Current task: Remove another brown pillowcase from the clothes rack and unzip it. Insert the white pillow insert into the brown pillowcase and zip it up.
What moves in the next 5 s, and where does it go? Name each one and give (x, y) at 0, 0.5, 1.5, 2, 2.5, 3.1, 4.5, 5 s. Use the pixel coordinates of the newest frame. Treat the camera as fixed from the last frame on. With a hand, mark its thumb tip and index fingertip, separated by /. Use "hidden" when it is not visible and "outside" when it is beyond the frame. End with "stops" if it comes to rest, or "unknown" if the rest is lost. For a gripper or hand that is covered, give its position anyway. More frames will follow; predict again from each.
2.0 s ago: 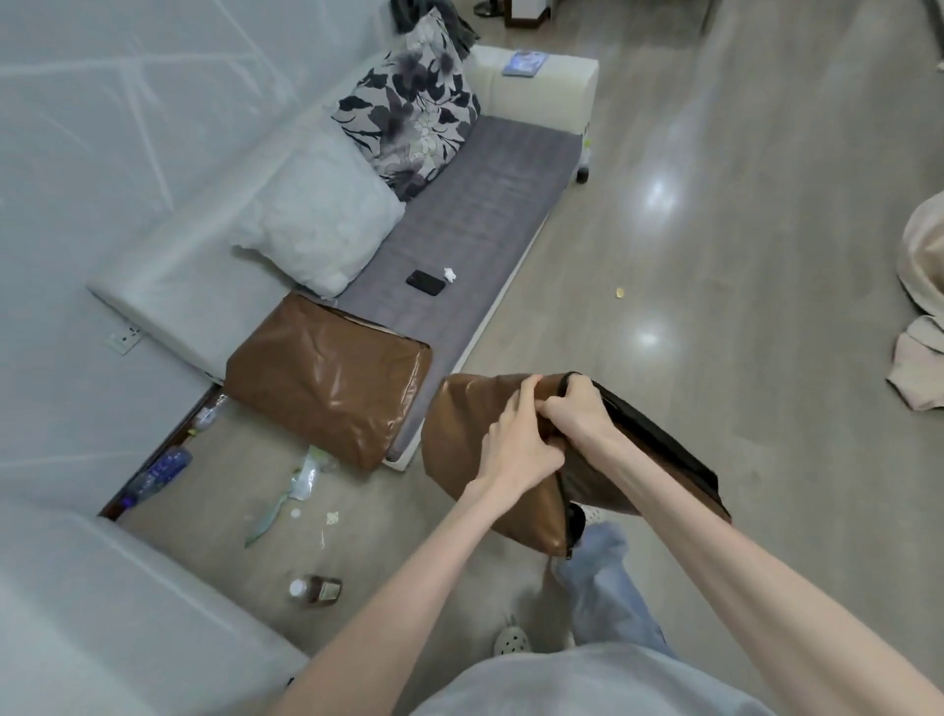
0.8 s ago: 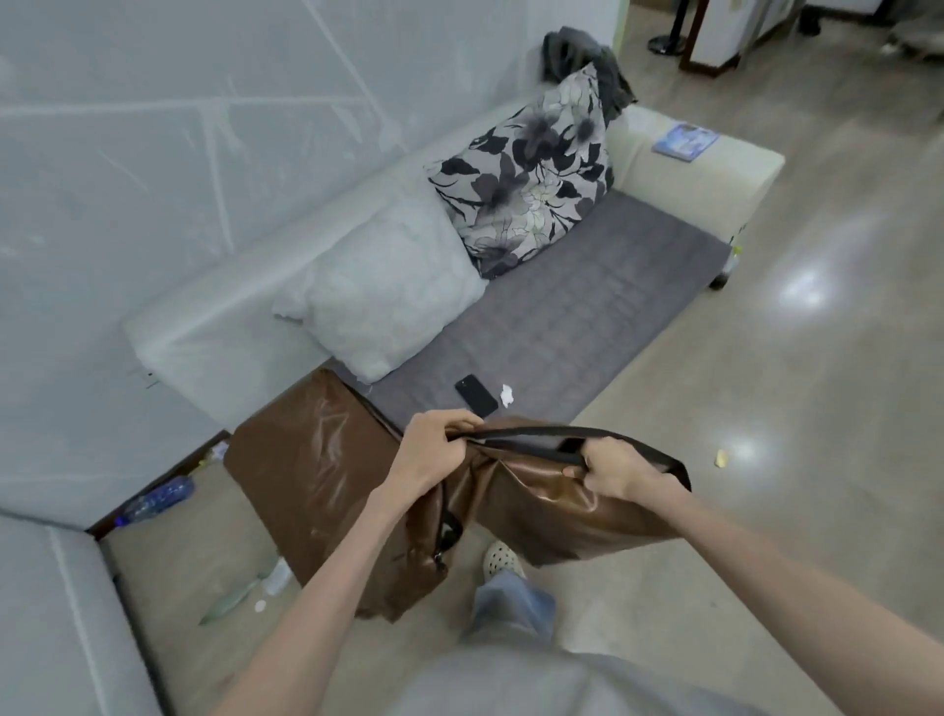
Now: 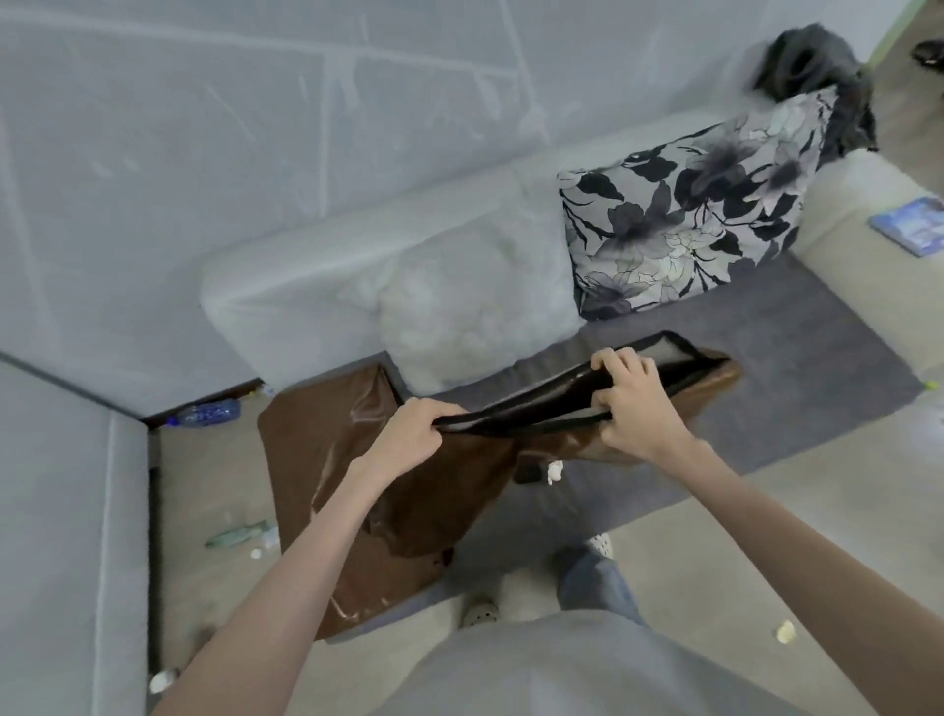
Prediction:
brown leather pillowcase: (501, 458) (541, 391) (484, 379) (487, 374) (483, 379) (473, 379) (473, 421) (458, 433)
white pillow insert: (472, 295) (472, 295) (472, 295) (472, 295) (472, 295) (495, 284) (475, 285) (429, 315)
left hand: (421, 429)/(470, 414) (409, 388)/(433, 368) (370, 399)/(393, 388) (441, 374)/(452, 366) (421, 382)/(419, 388) (425, 408)/(401, 352) (409, 436)/(394, 414) (394, 440)/(373, 425)
right hand: (609, 427)/(606, 420) (582, 353)/(600, 359) (536, 340)/(545, 345) (511, 365)/(515, 371) (431, 291)/(417, 260) (456, 322)/(440, 306) (446, 263)/(434, 260) (401, 320)/(396, 330)

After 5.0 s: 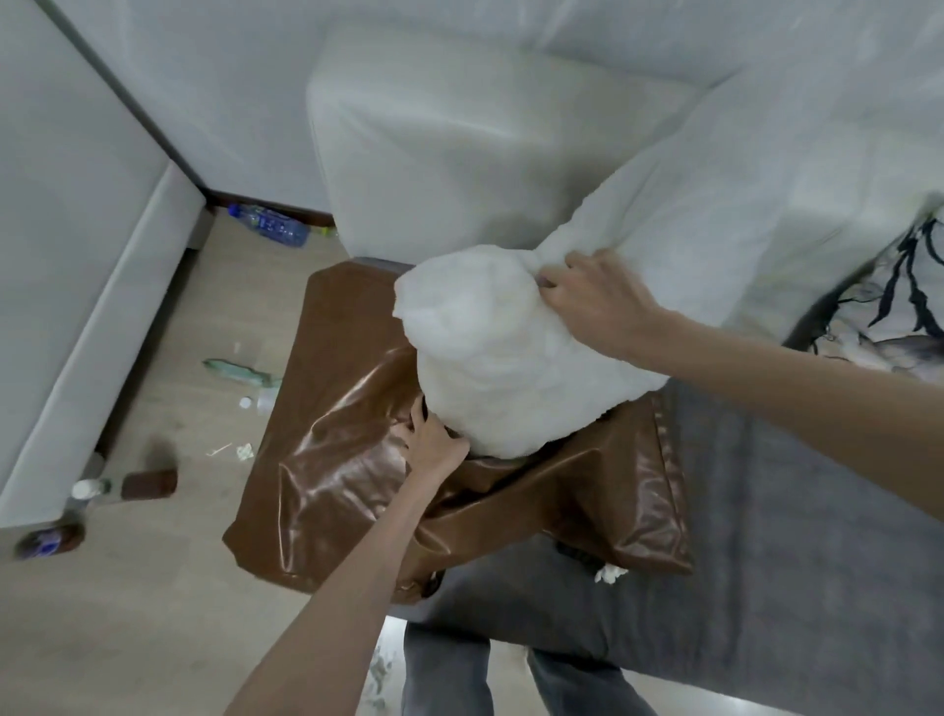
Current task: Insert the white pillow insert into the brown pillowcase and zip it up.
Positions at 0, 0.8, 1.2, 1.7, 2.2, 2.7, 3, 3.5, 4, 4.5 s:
brown leather pillowcase: (546, 495) (515, 479) (551, 484) (619, 485) (645, 467) (650, 447) (633, 464) (636, 477) (642, 490) (644, 486)
white pillow insert: (605, 295) (529, 321) (529, 321) (529, 321) (529, 321) (506, 306) (489, 296) (506, 336) (511, 352) (534, 362)
left hand: (456, 446)/(439, 399) (465, 432)/(456, 437) (542, 418)/(561, 416) (625, 438)/(607, 456) (656, 396)/(673, 396) (649, 337)/(668, 295) (637, 314)/(639, 289) (645, 392)/(633, 381) (655, 399)/(654, 396) (683, 409)/(689, 410)
right hand: (585, 302)/(567, 311) (561, 424)/(540, 408) (580, 420)/(591, 421) (645, 416)/(645, 399) (652, 392)/(661, 364) (679, 353)/(681, 360) (661, 356)/(671, 350) (673, 357)/(690, 375) (682, 382)/(682, 387) (693, 371)/(690, 379)

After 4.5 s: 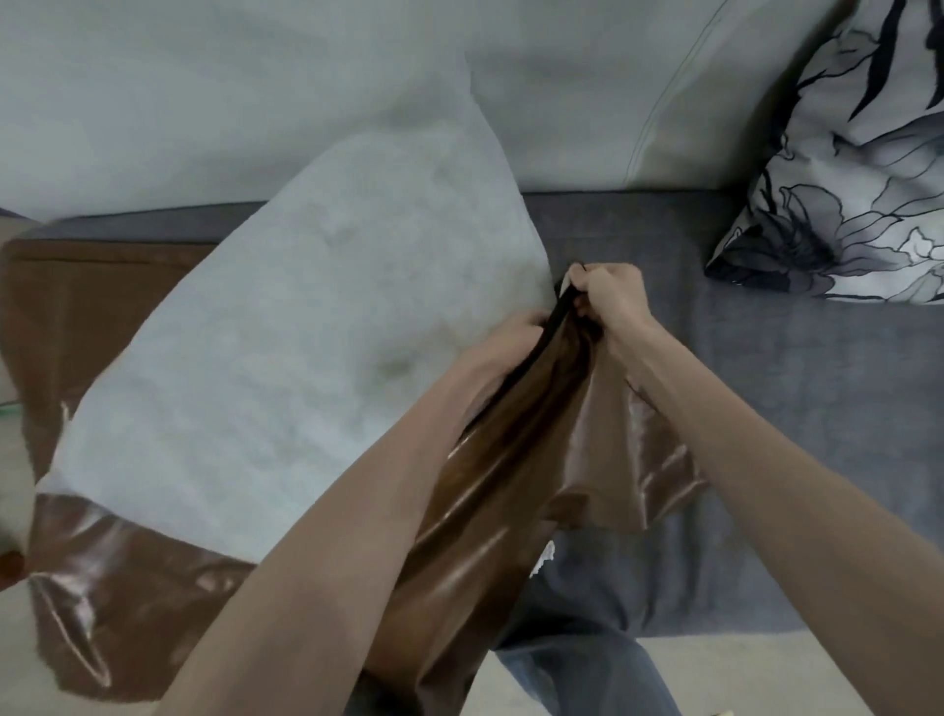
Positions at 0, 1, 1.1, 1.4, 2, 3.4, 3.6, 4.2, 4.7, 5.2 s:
brown leather pillowcase: (524, 480) (380, 582) (366, 585) (366, 601) (339, 629) (360, 396) (380, 400) (377, 392) (393, 440) (395, 419)
white pillow insert: (325, 332) (266, 352) (266, 352) (330, 338) (348, 322) (557, 474) (565, 487) (560, 483) (597, 496) (579, 505)
left hand: (566, 345)/(575, 345) (225, 565)/(227, 587) (226, 570)/(233, 583) (243, 568)/(225, 591) (190, 505)/(210, 499) (377, 592)/(393, 536) (401, 575)/(398, 563) (388, 517)/(358, 494) (424, 685)/(415, 607) (464, 516)/(462, 440)
right hand: (575, 276)/(568, 295) (203, 477)/(210, 458) (124, 475)/(88, 427) (222, 492)/(196, 453) (168, 412)/(115, 408) (379, 514)/(366, 517) (423, 498)/(417, 489) (357, 501)/(369, 488) (471, 570)/(465, 524) (535, 325)/(526, 321)

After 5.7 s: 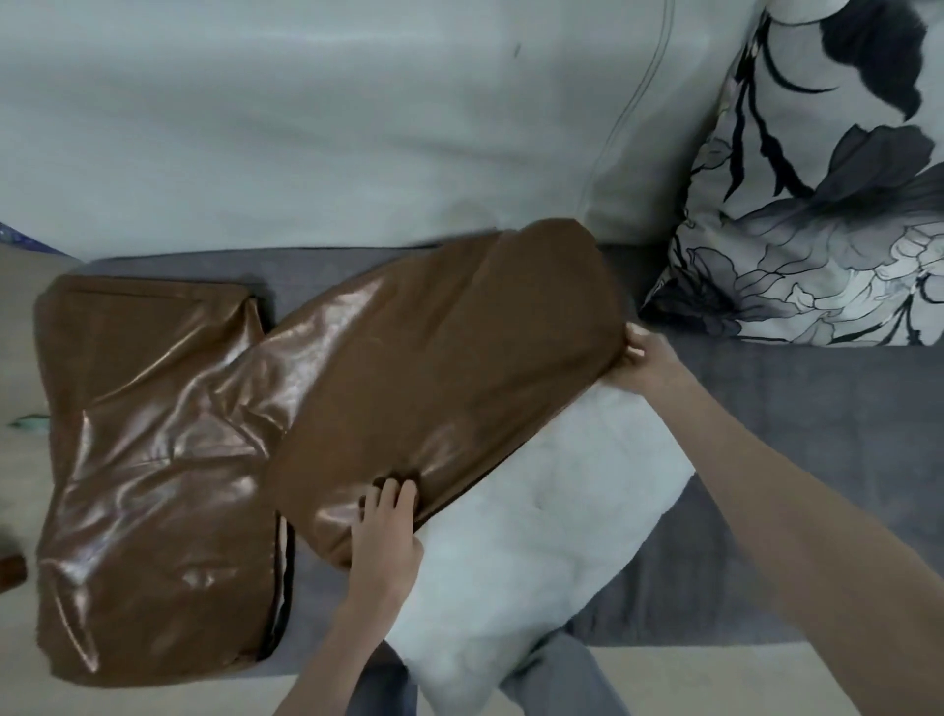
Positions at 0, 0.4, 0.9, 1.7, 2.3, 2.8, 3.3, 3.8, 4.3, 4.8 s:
brown leather pillowcase: (443, 369) (531, 366) (506, 345) (471, 373) (506, 349) (523, 314) (528, 344) (487, 347) (457, 379) (455, 381)
white pillow insert: (538, 517) (566, 539) (562, 508) (566, 517) (596, 489) (604, 483) (577, 514) (565, 515) (557, 514) (540, 531)
left hand: (396, 542)/(408, 494) (437, 537)/(468, 504) (387, 489)/(376, 471) (405, 539)/(401, 494) (603, 393)/(633, 355) (658, 323)/(674, 283) (645, 381)/(661, 362) (402, 489)/(401, 447) (383, 553)/(390, 543) (350, 531)/(338, 514)
right hand: (618, 316)/(616, 317) (712, 402)/(709, 407) (471, 557)/(447, 506) (465, 524)/(449, 506) (695, 383)/(715, 358) (639, 381)/(644, 371) (616, 388)/(626, 374) (455, 534)/(454, 487) (446, 472)/(453, 476) (486, 626)/(435, 563)

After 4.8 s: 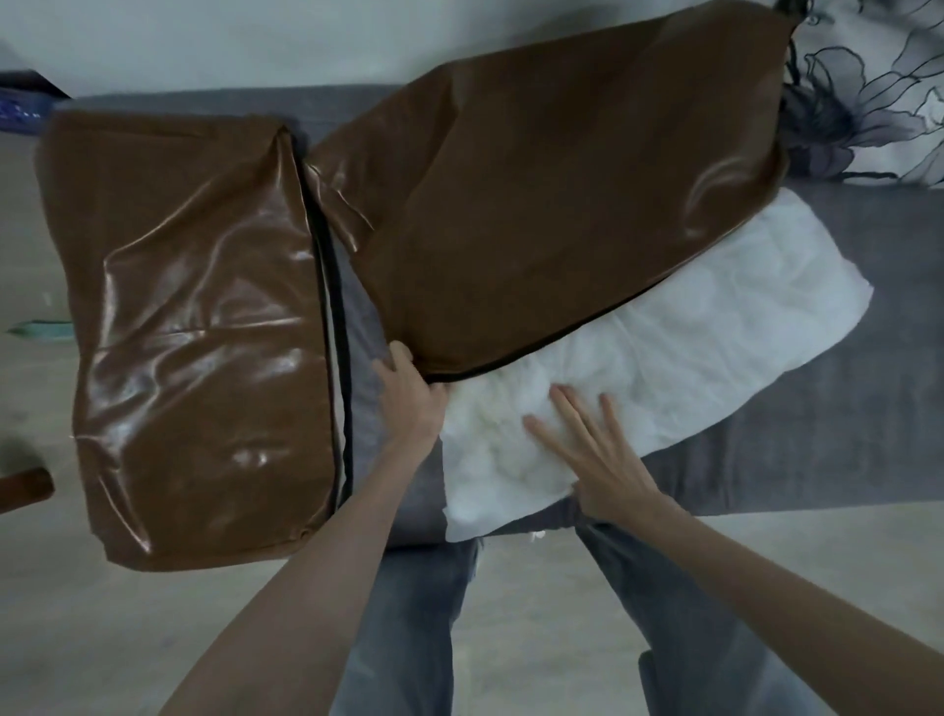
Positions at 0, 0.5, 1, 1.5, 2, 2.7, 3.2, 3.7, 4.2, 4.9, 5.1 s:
brown leather pillowcase: (553, 199) outside outside (693, 53) (664, 55) (691, 67) (628, 131) (666, 113) (569, 165) (540, 112) (509, 153)
white pillow insert: (649, 369) (727, 209) (865, 178) (914, 227) (780, 264) (813, 263) (776, 283) (869, 228) (719, 305) (800, 178) (691, 239)
left hand: (433, 383)/(419, 364) outside outside (762, 173)/(764, 139) (776, 80)/(783, 26) (761, 191)/(757, 143) (596, 359)/(562, 336) (669, 342)/(672, 328) (573, 399)/(539, 395) (543, 364)/(532, 354) (541, 404)/(531, 382)
right hand: (584, 477)/(530, 411) (779, 183)/(765, 113) outside outside (809, 135)/(825, 119) (829, 185)/(837, 133) (671, 392)/(704, 331) (734, 231)/(726, 242) (657, 421)/(690, 410) (706, 250)/(678, 241) (670, 386)/(662, 382)

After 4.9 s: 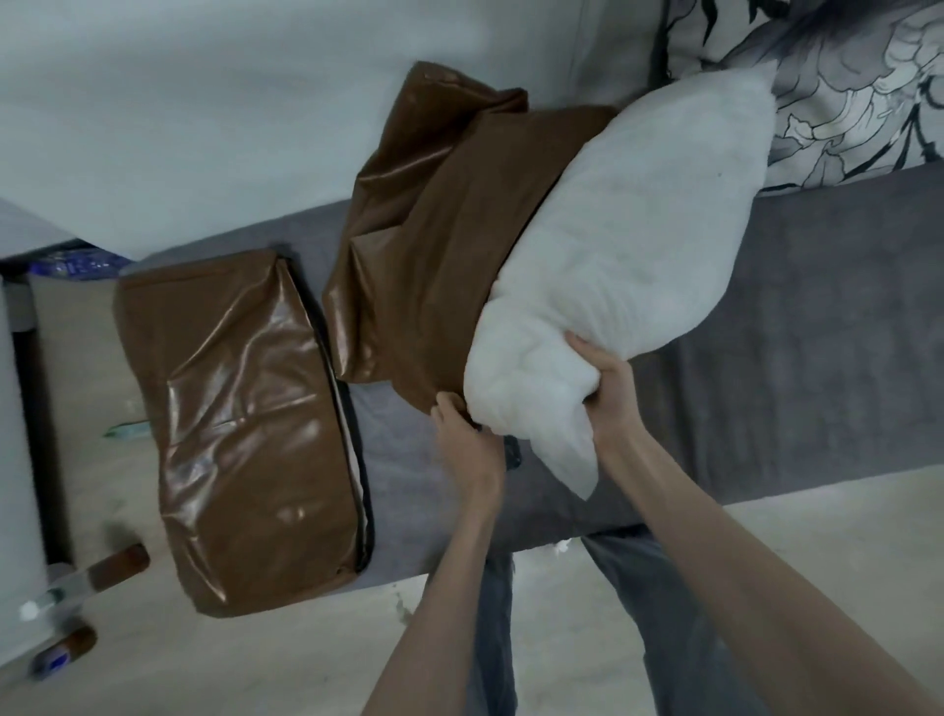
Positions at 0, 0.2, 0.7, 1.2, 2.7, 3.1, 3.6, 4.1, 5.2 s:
brown leather pillowcase: (443, 236) (426, 268) (431, 258) (437, 245) (359, 177) (344, 200) (341, 253) (395, 255) (458, 176)
white pillow insert: (612, 266) (590, 293) (585, 355) (589, 349) (490, 424) (485, 445) (449, 461) (487, 436) (547, 389)
left hand: (483, 414)/(472, 408) (485, 446)/(476, 430) (520, 354)/(510, 335) (531, 300)/(523, 279) (307, 241)/(295, 206) (286, 239)/(298, 217) (218, 300)/(239, 233) (239, 247)/(264, 200) (482, 413)/(462, 411)
right hand: (563, 323)/(542, 320) (596, 413)/(593, 409) (615, 346)/(641, 351) (582, 318)/(585, 311) (453, 370)/(419, 240) (414, 363)/(411, 285) (425, 362)/(423, 325) (588, 368)/(599, 359) (650, 356)/(672, 366)

